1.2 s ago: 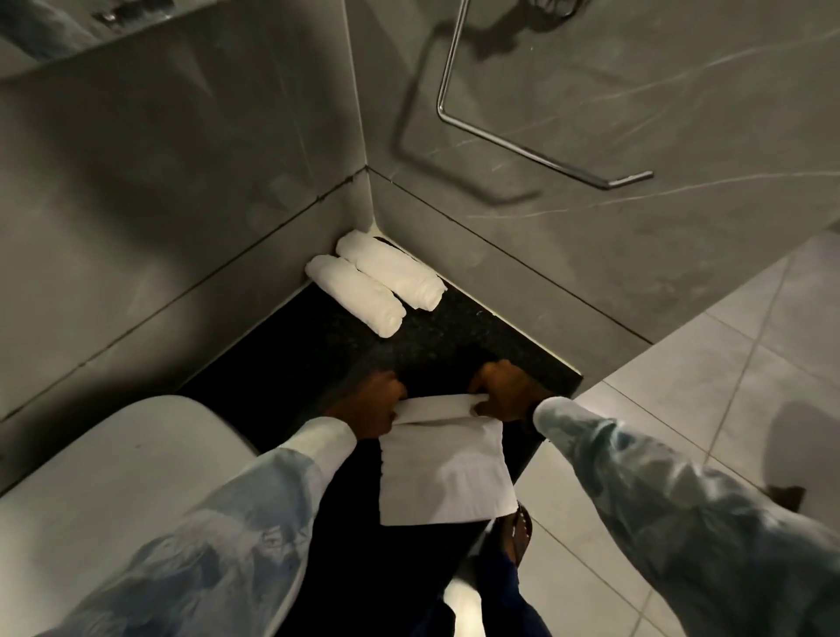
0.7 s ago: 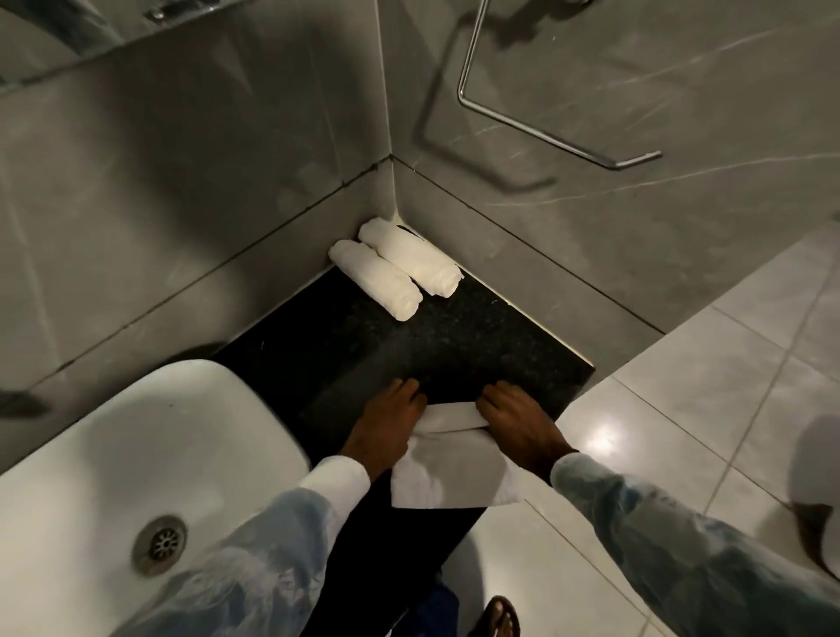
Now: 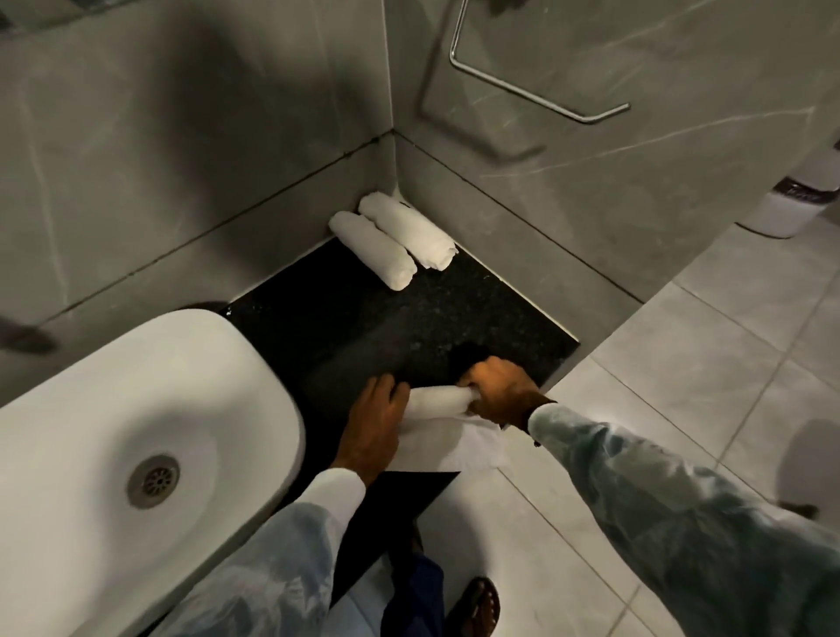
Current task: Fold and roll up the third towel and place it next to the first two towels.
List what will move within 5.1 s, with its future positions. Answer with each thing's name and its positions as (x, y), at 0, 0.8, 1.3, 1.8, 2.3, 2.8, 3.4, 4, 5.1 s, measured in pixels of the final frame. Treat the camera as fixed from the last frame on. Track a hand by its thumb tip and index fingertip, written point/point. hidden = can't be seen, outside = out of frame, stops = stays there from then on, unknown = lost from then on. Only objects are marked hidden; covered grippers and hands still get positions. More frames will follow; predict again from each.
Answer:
white hand towel: (441, 423) (440, 439) (432, 409) (439, 417) (439, 424) (367, 314) (337, 262) (351, 260) (354, 247)
left hand: (391, 423)/(400, 395) (406, 438)/(405, 408) (402, 408)/(399, 380) (411, 440)/(407, 430) (412, 454)/(414, 405) (338, 302)/(355, 282) (334, 227)/(334, 216) (347, 268)/(338, 253) (401, 278)/(383, 235)
right hand: (466, 410)/(460, 388) (470, 446)/(471, 421) (469, 412)/(462, 387) (469, 424)/(465, 386) (467, 433)/(463, 404) (371, 336)/(388, 306) (341, 281)/(355, 278) (401, 234)/(407, 213) (420, 273)/(399, 215)

